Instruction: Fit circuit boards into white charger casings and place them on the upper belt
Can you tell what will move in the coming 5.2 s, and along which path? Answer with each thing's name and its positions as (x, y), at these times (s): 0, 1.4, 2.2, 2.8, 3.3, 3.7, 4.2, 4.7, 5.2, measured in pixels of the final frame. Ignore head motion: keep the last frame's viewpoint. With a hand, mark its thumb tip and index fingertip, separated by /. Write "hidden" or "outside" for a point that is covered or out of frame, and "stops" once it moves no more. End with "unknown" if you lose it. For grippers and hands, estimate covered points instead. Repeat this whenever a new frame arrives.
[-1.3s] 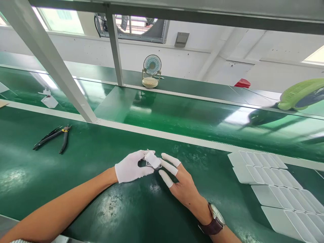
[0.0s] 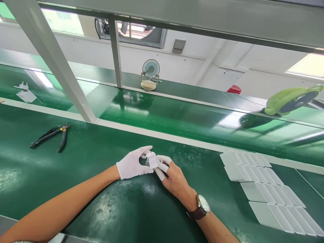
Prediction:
white charger casing with circuit board and plug: (151, 161) (152, 156) (157, 158) (138, 138) (122, 110) (94, 103) stops
empty white charger casing: (233, 173) (233, 173) (233, 173) (233, 173) (233, 173) (233, 173) (236, 173) (163, 148) (160, 146)
left hand: (151, 168)/(152, 147) (150, 163)/(149, 151) (153, 167)/(154, 152) (145, 141)/(140, 137) (127, 115)/(123, 112) (174, 141)/(171, 139) (245, 198)/(247, 188) (167, 150)/(168, 145) (157, 148)/(168, 139)
right hand: (157, 166)/(150, 160) (156, 165)/(154, 157) (162, 157)/(158, 153) (155, 168)/(155, 155) (152, 170)/(151, 158) (145, 176)/(147, 166) (149, 176)/(147, 170) (149, 177)/(149, 169) (146, 186)/(144, 175)

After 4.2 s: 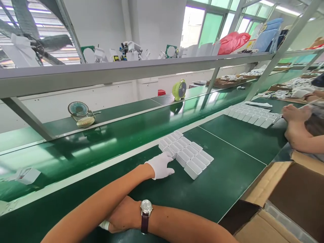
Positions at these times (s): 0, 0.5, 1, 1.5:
empty white charger casing: (170, 155) (113, 175) (111, 175) (115, 175)
left hand: (173, 171)/(174, 162) (110, 177)/(108, 172) (101, 182)/(108, 166) (100, 181)/(108, 165)
right hand: (99, 221)/(97, 215) (97, 222)/(98, 212) (93, 237)/(91, 226) (100, 237)/(93, 225)

